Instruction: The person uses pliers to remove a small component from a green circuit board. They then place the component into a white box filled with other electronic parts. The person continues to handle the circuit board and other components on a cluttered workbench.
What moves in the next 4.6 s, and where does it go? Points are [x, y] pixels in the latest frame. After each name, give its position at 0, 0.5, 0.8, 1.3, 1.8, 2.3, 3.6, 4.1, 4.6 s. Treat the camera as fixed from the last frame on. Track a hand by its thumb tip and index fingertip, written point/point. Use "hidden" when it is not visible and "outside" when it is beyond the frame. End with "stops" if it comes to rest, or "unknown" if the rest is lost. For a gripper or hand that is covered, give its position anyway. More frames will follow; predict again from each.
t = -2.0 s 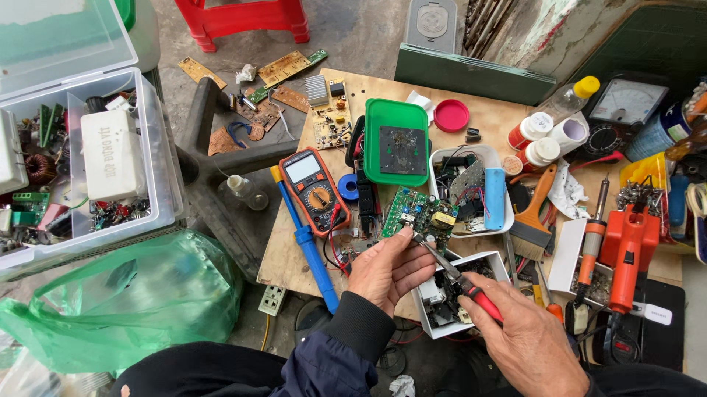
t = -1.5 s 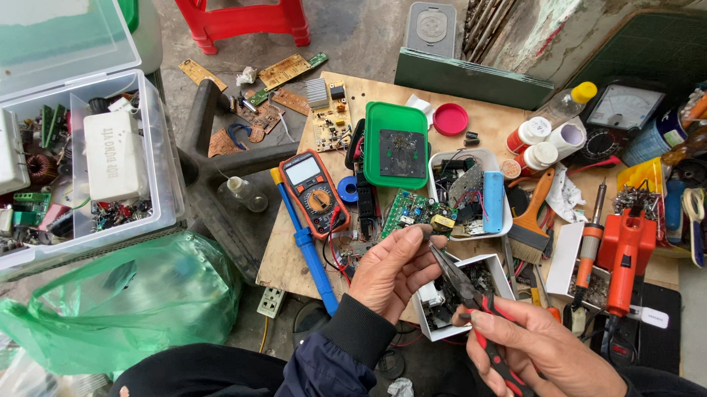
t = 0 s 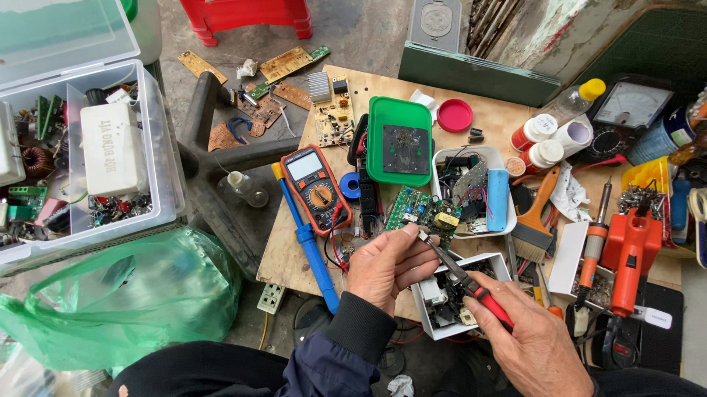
red-handled needle-nose pliers: [471, 287] [499, 297] [500, 312] [513, 273] [623, 204] [524, 94] [489, 302] [483, 292] [489, 293]
small metal connector component: [424, 236] [455, 239] [430, 253] [408, 255] [415, 255] [370, 249] [448, 315] [442, 305] [444, 300]
white cardboard box of connectors: [460, 296] [460, 296] [460, 296] [459, 287] [532, 210] [474, 95] stops
left hand: [414, 228]/[421, 235] [448, 245]/[450, 237] [421, 256]/[423, 247] [414, 266]/[406, 247] [409, 262]/[409, 252] [364, 249]/[366, 245] [438, 311]/[437, 308] [432, 304]/[432, 297] [431, 300]/[443, 297]
right hand: [469, 309]/[468, 274] [496, 320]/[496, 283] [496, 335]/[499, 305] [499, 284]/[507, 299] [588, 227]/[585, 232] [509, 119]/[511, 127] [461, 318]/[465, 302] [455, 307]/[454, 295] [457, 306]/[457, 294]

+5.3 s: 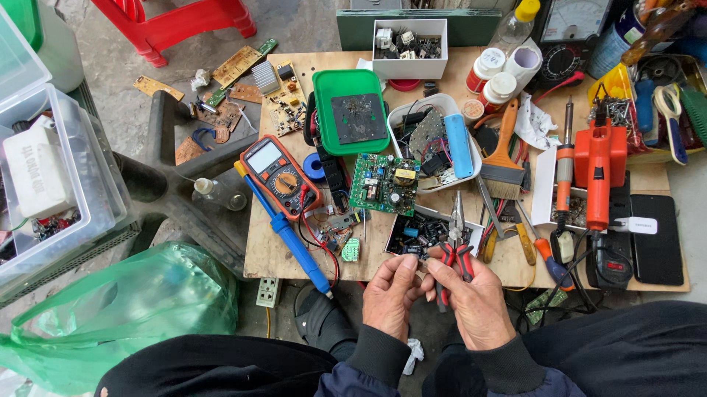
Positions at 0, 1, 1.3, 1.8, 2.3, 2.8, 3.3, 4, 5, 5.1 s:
red-handled needle-nose pliers: [457, 245] [447, 305] [448, 307] [451, 307] [452, 310] [452, 312] [451, 312] [457, 319] [455, 337] [455, 337]
small metal connector component: [422, 258] [408, 262] [408, 263] [408, 263] [409, 268] [409, 274] [409, 275] [402, 259] [409, 272] [409, 272]
left hand: [411, 262]/[415, 261] [396, 255]/[399, 260] [399, 254]/[400, 261] [400, 255]/[403, 260] [403, 259]/[409, 262] [405, 264]/[416, 269] [404, 264]/[414, 269] [393, 250]/[412, 258] [404, 258]/[412, 279] [404, 260]/[413, 280]
right hand: [433, 262]/[429, 252] [447, 329]/[449, 293] [447, 326]/[448, 292] [450, 326]/[450, 292] [451, 328]/[450, 295] [450, 330]/[447, 294] [448, 329]/[445, 295] [448, 335]/[439, 346] [451, 354]/[432, 364] [453, 357]/[431, 365]

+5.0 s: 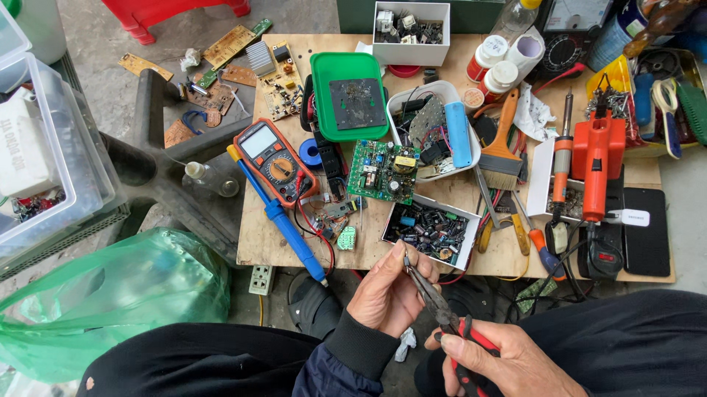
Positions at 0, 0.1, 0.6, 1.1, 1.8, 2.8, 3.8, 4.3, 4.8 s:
red-handled needle-nose pliers: [451, 324] [451, 324] [452, 326] [452, 328] [456, 327] [451, 324] [462, 311] [452, 289] [452, 224]
small metal connector component: [407, 259] [407, 259] [407, 260] [406, 257] [409, 260] [404, 252] [410, 242] [401, 241] [394, 231]
left hand: [402, 246]/[410, 267] [402, 247]/[411, 267] [404, 249]/[410, 267] [400, 246]/[410, 266] [403, 246]/[414, 267] [398, 243]/[411, 261] [398, 241]/[404, 242] [391, 238]/[394, 244] [397, 244]/[391, 227]
right hand: [446, 341]/[426, 350] [448, 343]/[426, 352] [448, 342]/[426, 353] [448, 346]/[421, 344] [451, 344]/[427, 350] [448, 335]/[428, 352] [456, 320]/[429, 327] [442, 306]/[435, 323] [441, 236]/[471, 211]

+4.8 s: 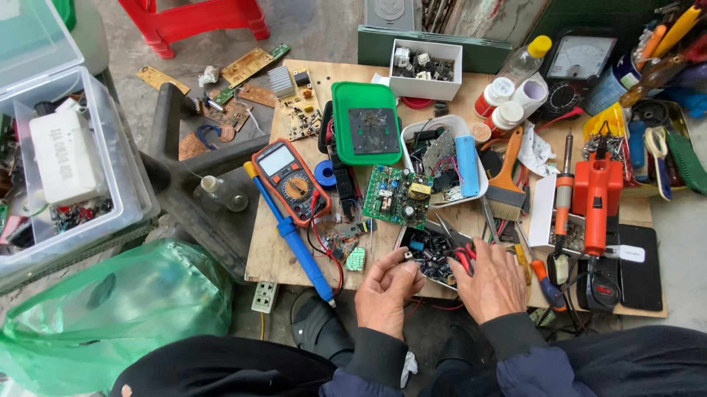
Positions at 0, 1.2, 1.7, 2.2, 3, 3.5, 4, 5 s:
small metal connector component: [408, 256] [437, 234] [427, 211] [413, 210] [416, 206] [415, 209] [412, 214] [424, 210]
left hand: [411, 269]/[404, 252] [395, 225]/[391, 227] stops
right hand: [450, 263]/[478, 240] [441, 229]/[441, 228] [432, 213]/[433, 207] [417, 214]/[417, 212] [420, 210]/[421, 209] [418, 211]/[420, 210] [415, 216]/[417, 214] [429, 209]/[428, 208]

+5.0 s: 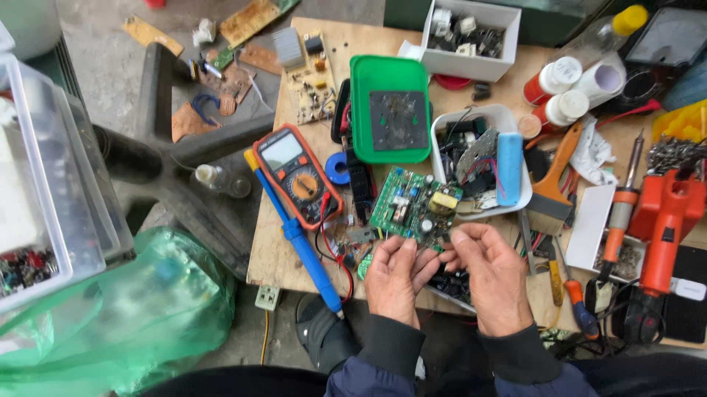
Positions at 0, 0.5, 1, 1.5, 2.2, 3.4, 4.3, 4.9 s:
small metal connector component: [449, 234] [491, 243] [604, 201] [693, 116] [639, 152] hidden [574, 288] hidden
white cardboard box of connectors: [471, 39] [471, 39] [471, 39] [471, 39] [461, 39] [431, 295] [471, 274] [471, 276]
left hand: [410, 243]/[407, 241] [410, 240]/[403, 238] [391, 267]/[384, 250] [473, 81]/[466, 80] [460, 63]/[458, 70] [463, 342]/[454, 344] [503, 312]/[501, 315] [499, 292]/[491, 273]
right hand: [456, 236]/[453, 230] [502, 238]/[502, 237] [630, 209]/[623, 178] [700, 132]/[672, 109] [641, 164]/[634, 144] [495, 286]/[508, 261] [568, 297]/[566, 286] [572, 318]/[563, 303]

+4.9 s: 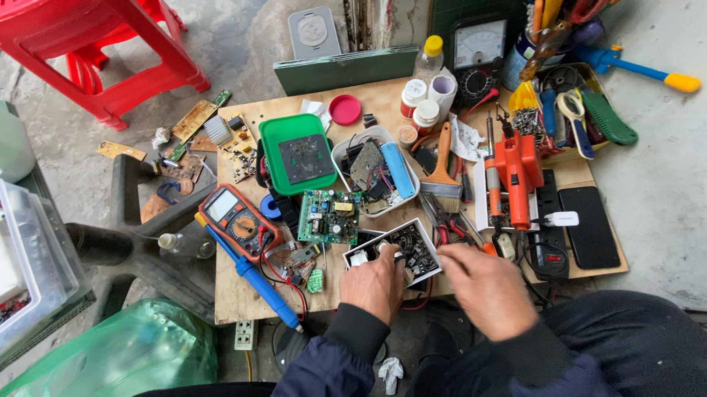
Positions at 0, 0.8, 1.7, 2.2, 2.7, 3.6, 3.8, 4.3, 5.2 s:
left hand: [402, 265]/[395, 252] [400, 268]/[400, 260] [385, 274]/[381, 257] [378, 282]/[373, 270] [383, 269]/[378, 244] [391, 288]/[392, 270] [385, 290]/[384, 276] [391, 290]/[378, 263] [387, 293]/[381, 271]
right hand: [441, 262]/[436, 254] [438, 259]/[438, 255] [406, 257]/[401, 240] [395, 246]/[406, 247] [393, 250]/[397, 241] [405, 238]/[407, 234] [378, 264]/[388, 244] [417, 258]/[413, 232] [415, 241]/[425, 251]

